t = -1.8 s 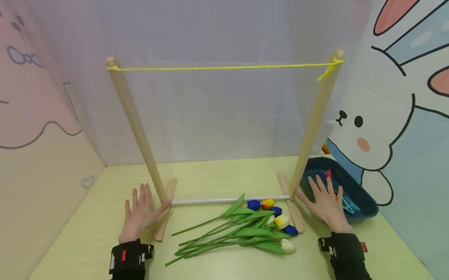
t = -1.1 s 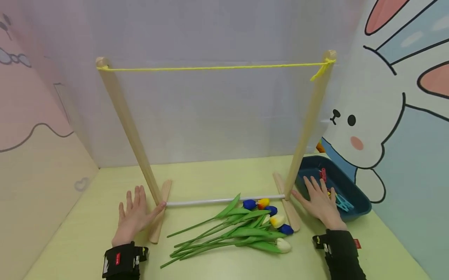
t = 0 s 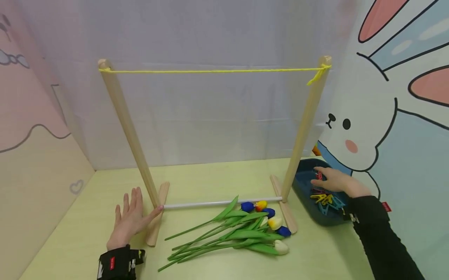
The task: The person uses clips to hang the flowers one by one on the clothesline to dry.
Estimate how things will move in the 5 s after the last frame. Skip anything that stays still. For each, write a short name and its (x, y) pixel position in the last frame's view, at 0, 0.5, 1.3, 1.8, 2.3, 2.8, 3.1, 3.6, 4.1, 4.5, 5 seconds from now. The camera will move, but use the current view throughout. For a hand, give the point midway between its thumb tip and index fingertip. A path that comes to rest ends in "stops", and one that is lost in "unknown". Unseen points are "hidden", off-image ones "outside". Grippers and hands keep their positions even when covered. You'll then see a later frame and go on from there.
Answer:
red clothespin: (320, 176) (319, 181) hidden hidden (324, 168) (334, 164) (333, 163) (312, 159) (318, 160) (318, 168) (315, 169)
left hand: (149, 198) (141, 184) (137, 180) (136, 180) (136, 180) (134, 176) (134, 175) (176, 184) (201, 222) (201, 229) (198, 229)
right hand: (312, 177) (314, 176) (311, 180) (311, 175) (322, 170) (333, 163) (336, 162) (312, 157) stops

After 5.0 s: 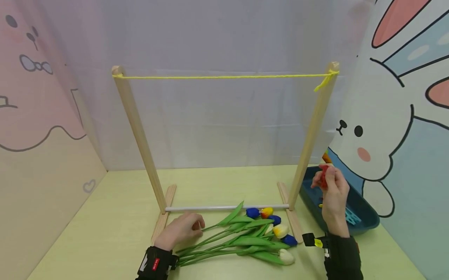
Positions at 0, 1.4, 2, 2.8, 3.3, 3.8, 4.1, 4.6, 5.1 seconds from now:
red clothespin: (324, 176) (324, 177) (321, 177) (319, 175) (319, 175) (314, 177) (311, 175) (299, 169) (283, 154)
blue tulip: (218, 224) (213, 213) (211, 201) (210, 192) (194, 184) (188, 189) (178, 188) (171, 174) (169, 158)
left hand: (203, 233) (195, 226) (194, 211) (192, 195) (179, 184) (171, 181) (168, 178) (163, 164) (161, 145)
right hand: (323, 167) (324, 167) (320, 168) (318, 168) (318, 168) (314, 168) (312, 167) (299, 164) (280, 155)

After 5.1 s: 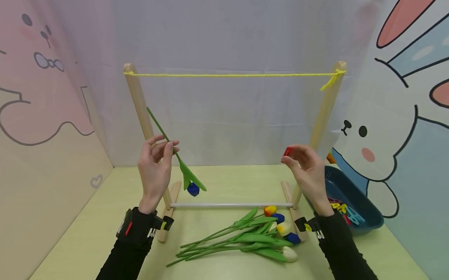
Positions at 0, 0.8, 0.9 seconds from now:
red clothespin: (288, 152) (241, 121) (237, 116)
blue tulip: (177, 154) (172, 133) (172, 130)
left hand: (169, 141) (168, 120) (168, 118)
right hand: (285, 154) (243, 124) (238, 119)

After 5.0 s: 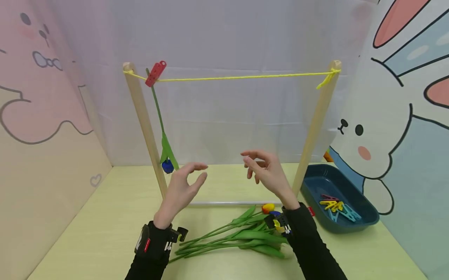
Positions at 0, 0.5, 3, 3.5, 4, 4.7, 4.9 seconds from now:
teal clothespin: (351, 212) (351, 212) hidden (345, 211) (344, 207) (346, 197) (345, 194)
left hand: (206, 171) (216, 200) (215, 216) stops
right hand: (247, 160) (258, 179) unknown

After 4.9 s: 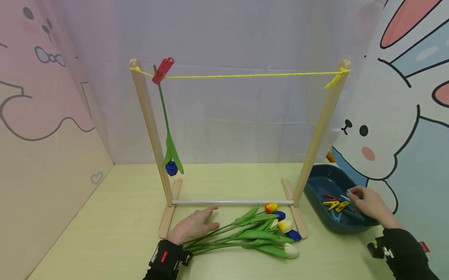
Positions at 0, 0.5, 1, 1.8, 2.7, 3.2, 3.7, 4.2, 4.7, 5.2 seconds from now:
teal clothespin: (350, 195) (336, 189) (319, 183) (329, 186) (335, 184) (337, 185) (338, 184) stops
blue tulip: (235, 228) (235, 228) (235, 228) (237, 227) (236, 219) (237, 213) (236, 212) (236, 210) (239, 205) (237, 197)
right hand: (348, 192) (331, 180) (311, 177) (327, 175) (337, 169) (338, 170) stops

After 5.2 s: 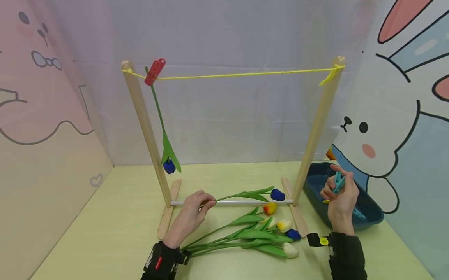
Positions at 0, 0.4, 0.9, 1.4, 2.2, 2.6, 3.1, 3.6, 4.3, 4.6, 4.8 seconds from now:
teal clothespin: (339, 183) (339, 183) (338, 183) (338, 183) (336, 182) (332, 181) (325, 178) (310, 166) (278, 152) (263, 140) (253, 132)
blue tulip: (234, 196) (233, 190) (231, 185) (227, 185) (210, 180) (196, 185) (193, 184) (191, 174) (193, 158) (192, 151) (192, 145)
left hand: (215, 205) (211, 199) (209, 190) (205, 187) (190, 186) (185, 182) (186, 180) (188, 170) (191, 152) (190, 145) (190, 140)
right hand: (339, 168) (339, 168) (339, 168) (338, 169) (335, 169) (330, 169) (323, 169) (303, 165) (270, 150) (259, 140) (244, 132)

